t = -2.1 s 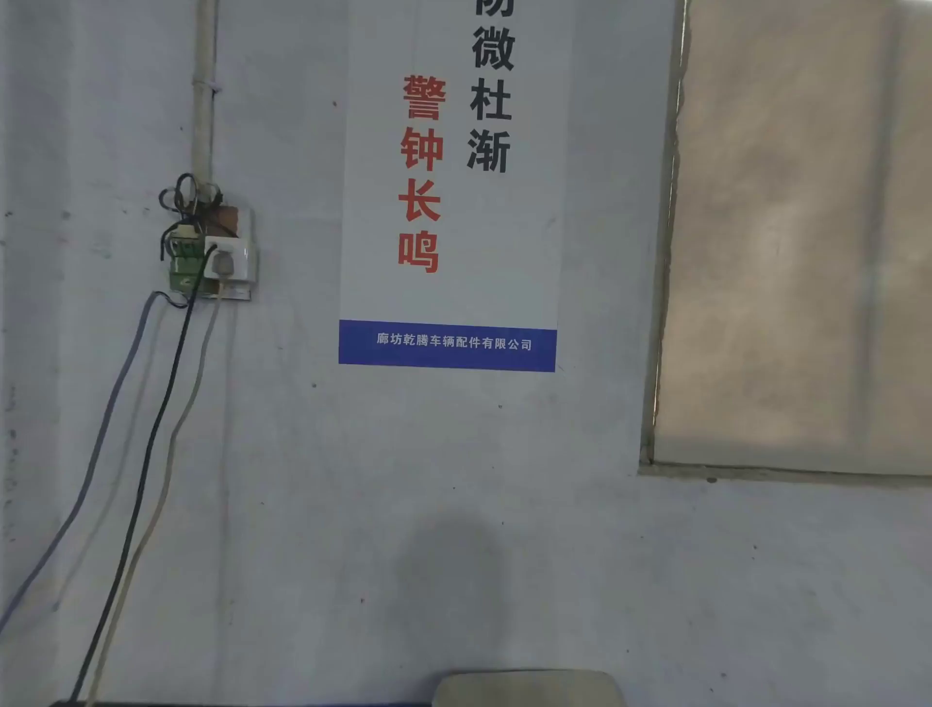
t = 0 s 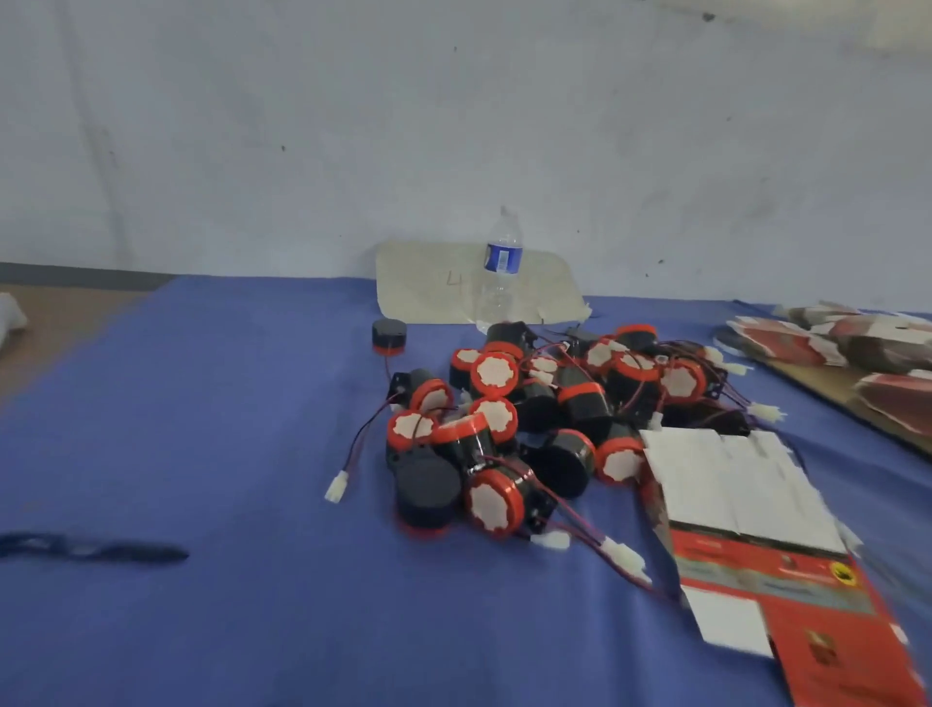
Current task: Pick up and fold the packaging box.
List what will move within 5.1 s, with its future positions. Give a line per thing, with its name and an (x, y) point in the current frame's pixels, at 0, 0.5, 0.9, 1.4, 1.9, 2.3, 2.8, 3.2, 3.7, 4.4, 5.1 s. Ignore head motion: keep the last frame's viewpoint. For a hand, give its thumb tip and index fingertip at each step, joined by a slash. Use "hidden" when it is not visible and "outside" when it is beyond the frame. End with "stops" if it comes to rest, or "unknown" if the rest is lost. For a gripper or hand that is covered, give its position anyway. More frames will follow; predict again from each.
red and white packaging box: (765, 561) (765, 561) (765, 561) (761, 550) (638, 437) (493, 448) (520, 464) (494, 468) (519, 476) (487, 482) (506, 465)

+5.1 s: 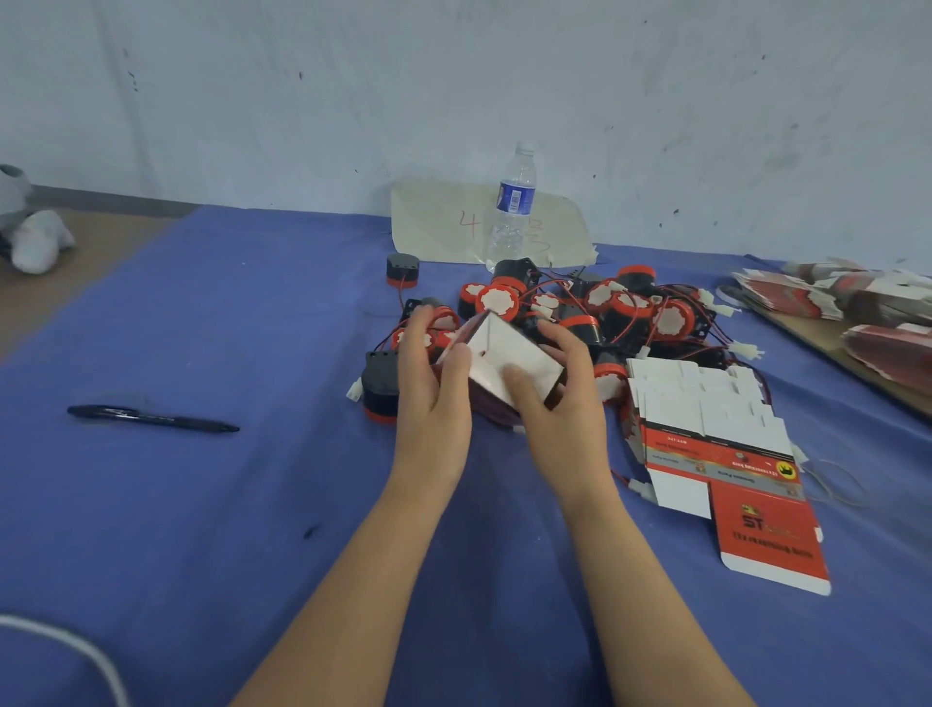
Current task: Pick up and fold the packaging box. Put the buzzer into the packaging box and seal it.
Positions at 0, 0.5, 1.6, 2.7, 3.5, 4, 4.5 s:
red and white packaging box: (502, 372) (510, 369) (460, 442) (467, 421) (466, 426) (477, 425) (468, 415)
red and black wired buzzer: hidden hidden hidden (513, 317) (454, 424) (462, 425) (455, 415)
left hand: (459, 344)/(456, 305) (493, 325)/(493, 305) (381, 403)/(392, 361) (401, 405)/(422, 389) (462, 412)/(446, 391) (466, 414)/(443, 391) (460, 408)/(441, 383)
right hand: (508, 367)/(531, 321) (550, 344)/(560, 319) (517, 392)/(499, 388) (520, 315)/(530, 288) (467, 391)/(481, 395) (510, 413)/(481, 417) (483, 377)/(481, 387)

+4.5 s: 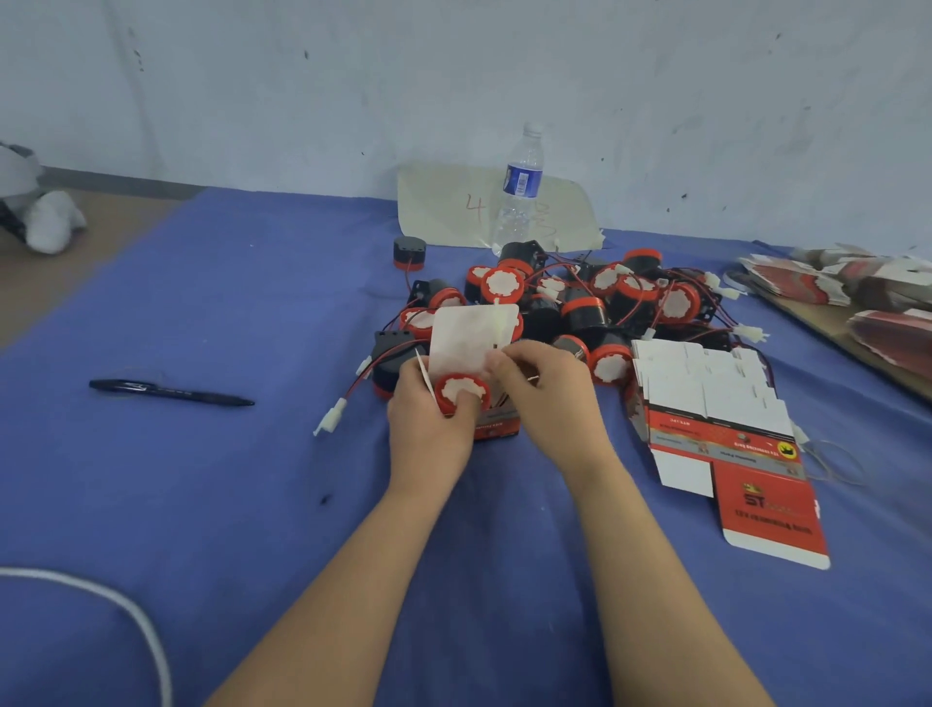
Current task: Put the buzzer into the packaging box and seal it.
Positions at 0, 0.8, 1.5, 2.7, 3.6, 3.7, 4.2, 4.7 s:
right hand: (490, 356)/(488, 365) (522, 358)/(508, 349) (494, 373)/(491, 362) (496, 372)/(450, 337) (509, 352)/(517, 365) (509, 358)/(514, 373) (489, 372)/(490, 393) (511, 383)/(491, 379)

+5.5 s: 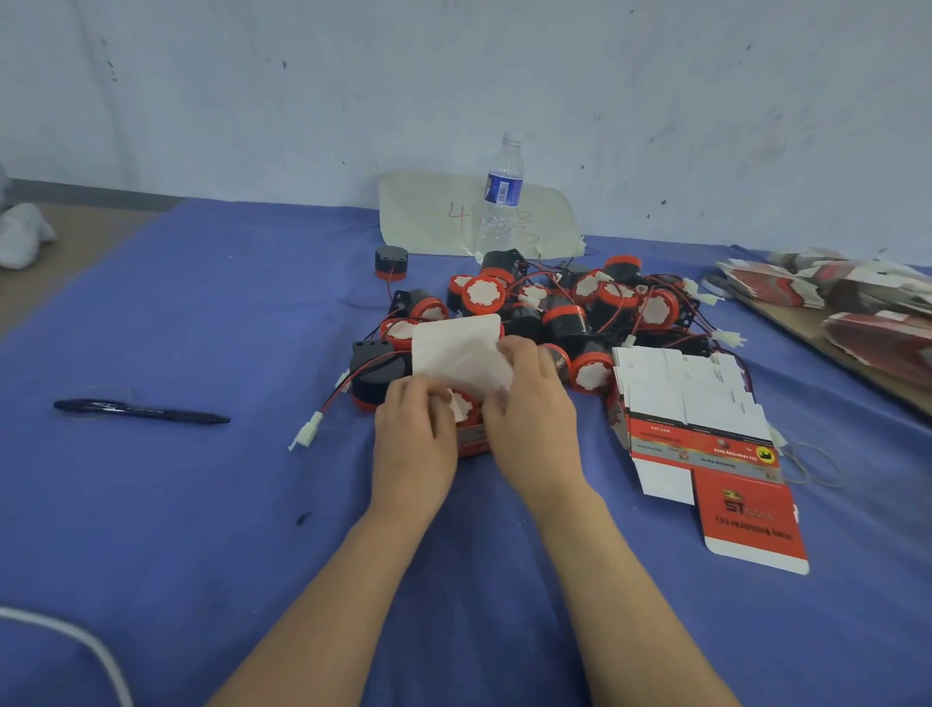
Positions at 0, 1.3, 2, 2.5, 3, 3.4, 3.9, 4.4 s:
red and white packaging box: (465, 408) (472, 411) (471, 413) (473, 409) (460, 406) (488, 358) outside hidden
left hand: (437, 394)/(450, 392) (462, 411)/(473, 373) (452, 391)/(464, 368) (442, 388)/(464, 386) (435, 393)/(411, 349) (477, 352)/(435, 294) outside (838, 427)/(817, 382)
right hand: (492, 387)/(490, 349) (483, 413)/(475, 375) (483, 386)/(480, 369) (488, 385)/(489, 362) (485, 388)/(471, 380) (523, 352)/(532, 324) outside outside

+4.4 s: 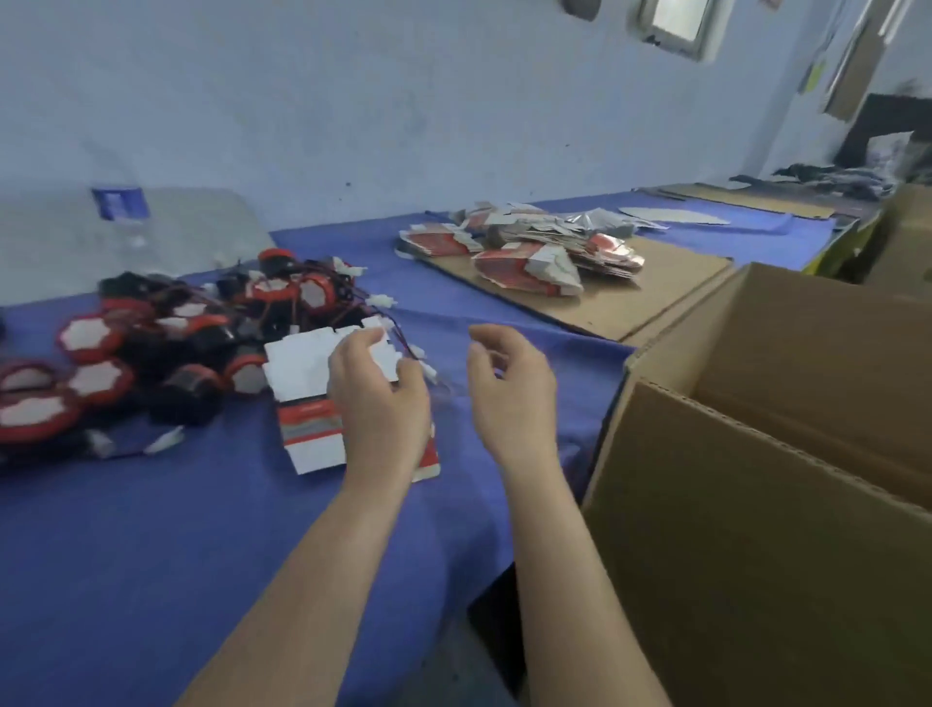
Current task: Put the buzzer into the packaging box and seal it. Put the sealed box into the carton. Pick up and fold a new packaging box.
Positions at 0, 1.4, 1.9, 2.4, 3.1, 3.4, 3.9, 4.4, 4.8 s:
red and white packaging box: (328, 408) (263, 353) (1, 414) (34, 436) (29, 441) (46, 432) (57, 433) (48, 448) (20, 456)
left hand: (397, 359)/(382, 327) (211, 335)/(188, 313) outside outside outside (1, 409)/outside (4, 423)/(21, 387) (21, 447)/outside outside
right hand: (476, 345)/(464, 329) (304, 338)/(325, 315) (49, 341)/(48, 335) (81, 381)/(67, 348) (31, 404)/(17, 350) (101, 420)/(62, 363) (93, 398)/(42, 392) (82, 436)/(23, 411) (21, 441)/outside

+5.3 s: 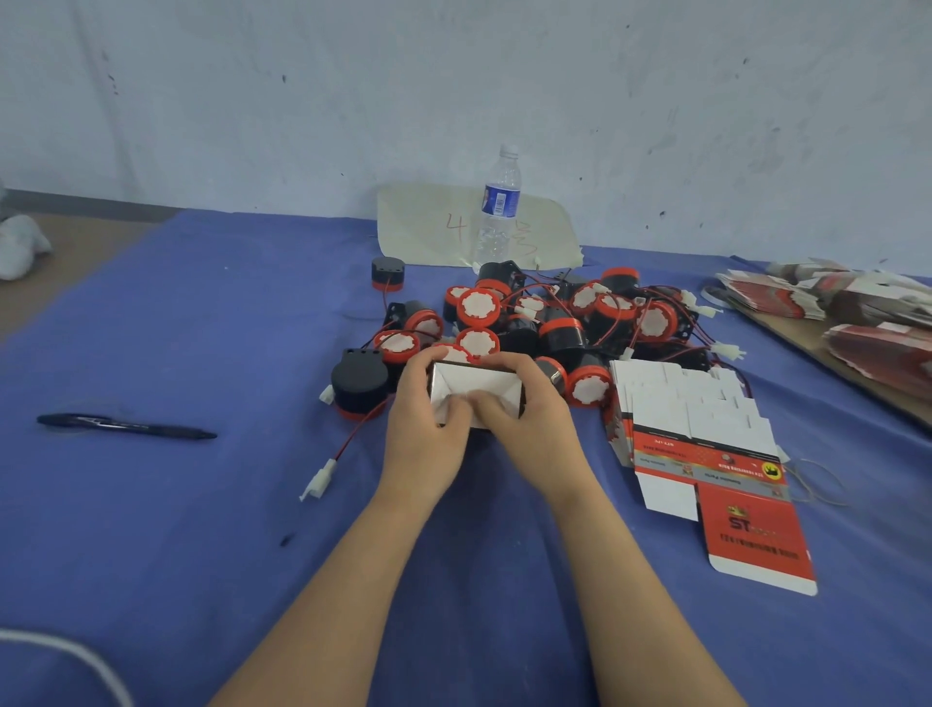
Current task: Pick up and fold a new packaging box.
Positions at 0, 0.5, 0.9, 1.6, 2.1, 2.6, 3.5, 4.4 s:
red and white packaging box: (475, 396) (482, 382) (497, 360) (466, 402) (475, 421) (474, 431) (478, 420) (480, 453)
left hand: (454, 398)/(452, 345) (450, 338)/(460, 338) (504, 378)/(441, 317) (431, 411)/(434, 342) (440, 333)/(467, 365) (447, 405)/(466, 385) (462, 382)/(469, 378) (496, 380)/(466, 384)
right hand: (476, 391)/(476, 357) (512, 351)/(498, 334) (528, 341)/(505, 336) (480, 407)/(480, 363) (503, 387)/(480, 383) (457, 438)/(454, 381) (486, 383)/(489, 383) (498, 393)/(507, 431)

